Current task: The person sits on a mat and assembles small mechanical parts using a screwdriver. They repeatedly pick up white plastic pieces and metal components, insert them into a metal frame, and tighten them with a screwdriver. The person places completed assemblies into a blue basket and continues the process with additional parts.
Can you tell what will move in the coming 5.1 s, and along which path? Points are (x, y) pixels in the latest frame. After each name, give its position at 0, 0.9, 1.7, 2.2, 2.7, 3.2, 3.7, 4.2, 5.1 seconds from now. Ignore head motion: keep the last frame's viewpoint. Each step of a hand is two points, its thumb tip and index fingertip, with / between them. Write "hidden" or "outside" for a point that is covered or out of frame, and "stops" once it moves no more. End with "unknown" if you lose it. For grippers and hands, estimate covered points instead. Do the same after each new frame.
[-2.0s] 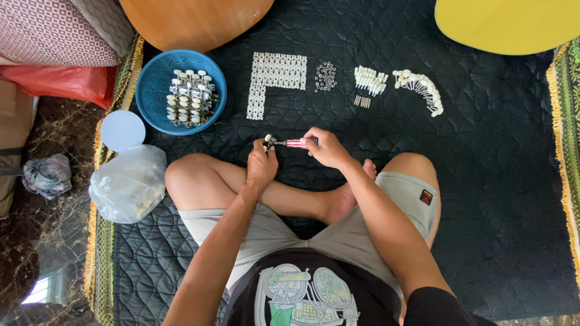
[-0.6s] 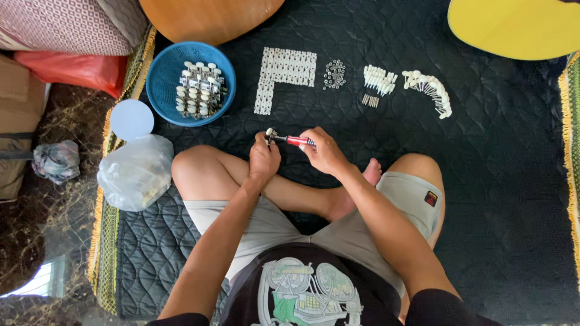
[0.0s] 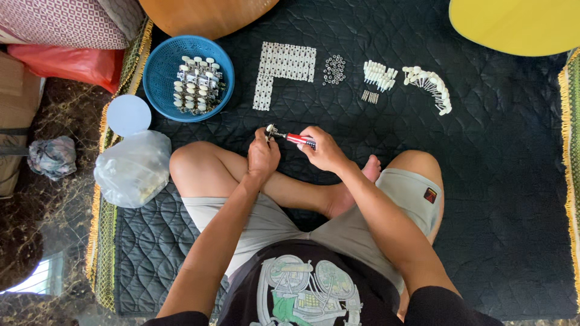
flag-patterned screwdriver: (297, 139) (296, 145) (301, 147) (312, 142) hidden hidden hidden hidden hidden
three-knob guitar tuner assembly: (271, 133) (274, 135) (274, 134) (273, 133) (274, 140) (273, 142) (278, 139) (287, 122) (275, 137)
left hand: (272, 139)/(267, 130) (274, 142)/(268, 131) (276, 138)/(271, 130) (277, 139)/(279, 132) (276, 132)/(285, 133) (274, 135)/(282, 140) (275, 131)/(285, 136) (279, 130)/(293, 134) (273, 131)/(280, 133)
right hand: (300, 146)/(299, 135) (300, 142)/(300, 153) (300, 138)/(302, 147) (313, 148)/(316, 141) (290, 140)/(287, 131) (284, 140)/(284, 134) (288, 135)/(284, 133) (294, 126)/(294, 122) (286, 146)/(281, 138)

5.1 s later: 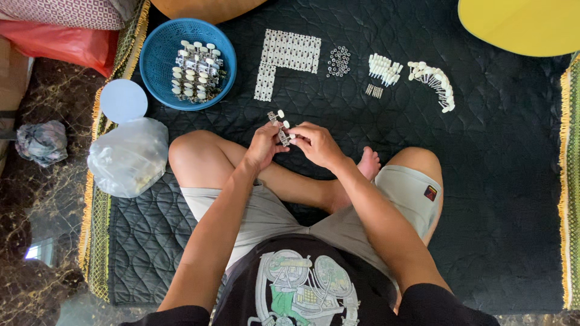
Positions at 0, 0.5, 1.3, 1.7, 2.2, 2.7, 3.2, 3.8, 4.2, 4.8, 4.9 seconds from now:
three-knob guitar tuner assembly: (280, 129) (285, 135) (280, 134) (279, 134) (278, 133) (278, 132) (280, 131) (285, 131) (285, 131) (245, 71) (222, 54)
left hand: (277, 123)/(284, 126) (282, 129)/(287, 131) (282, 126)/(290, 130) (279, 126)/(287, 130) (278, 124)/(286, 129) (281, 123)/(289, 128) (280, 126)/(287, 127) (288, 129)/(284, 130) (291, 129)/(285, 129) (258, 144)/(257, 147) (261, 140)/(259, 144)
right hand: (292, 139)/(287, 131) (288, 145)/(291, 155) (285, 145)/(285, 156) (283, 150)/(287, 148) (284, 150)/(285, 143) (284, 144)/(284, 152) (288, 144)/(287, 140) (279, 151)/(288, 129) (282, 143)/(285, 125) (228, 85)/(237, 64) (213, 68)/(215, 43)

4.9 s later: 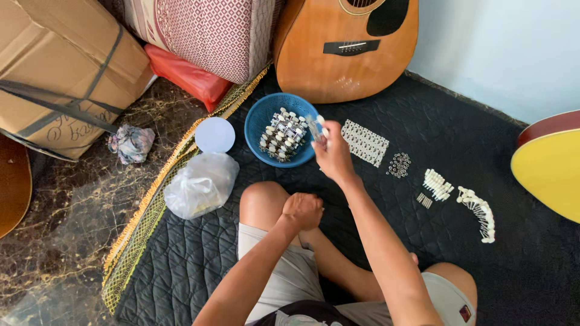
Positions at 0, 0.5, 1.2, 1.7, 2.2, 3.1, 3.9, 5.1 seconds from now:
three-knob guitar tuner assembly: (317, 130) (291, 115) (295, 116) stops
metal tuner base plate: (344, 165) (344, 165) (344, 165) (344, 165) (344, 165) (344, 165) (341, 203) (344, 216)
left hand: (320, 209)/(316, 210) (318, 206)/(313, 206) (316, 204)/(312, 204) (316, 203)/(312, 203) (317, 204)/(311, 204) (323, 209)/(317, 210) (344, 202)/(346, 206) (346, 210)/(346, 222)
right hand: (314, 143)/(323, 126) (293, 123)/(289, 110) (300, 118)/(298, 112) (299, 116)/(291, 116) (301, 125)/(296, 106) (344, 170)/(344, 172) (348, 213)/(347, 215) (496, 246)/(495, 243)

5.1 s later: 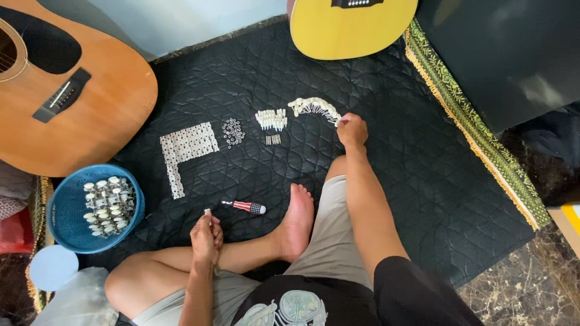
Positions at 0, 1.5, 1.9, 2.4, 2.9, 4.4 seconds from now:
metal tuner base plate: (208, 220) (216, 226) (216, 221) (225, 220) (223, 219) (220, 218)
white-knobbed tuning peg: (338, 122) (326, 128) (276, 153) (221, 216) (218, 220) (225, 222)
left hand: (208, 213)/(217, 221) (212, 220)/(220, 217) (212, 221)/(219, 215) (223, 222)/(229, 220) (219, 223)/(228, 226) (214, 218)/(223, 226)
right hand: (340, 123)/(339, 121) (323, 133)/(329, 129) (282, 154)/(277, 150) (220, 217)/(213, 214) (223, 221)/(216, 222) (226, 226)/(226, 219)

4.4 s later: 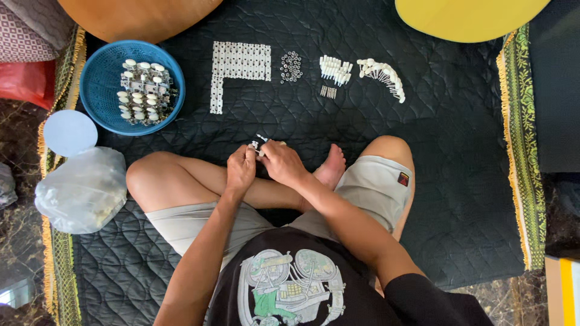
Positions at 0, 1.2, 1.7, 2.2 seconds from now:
right hand: (260, 158)/(264, 151) (264, 151)/(263, 160) (306, 121)/(305, 123) (339, 97)/(340, 86)

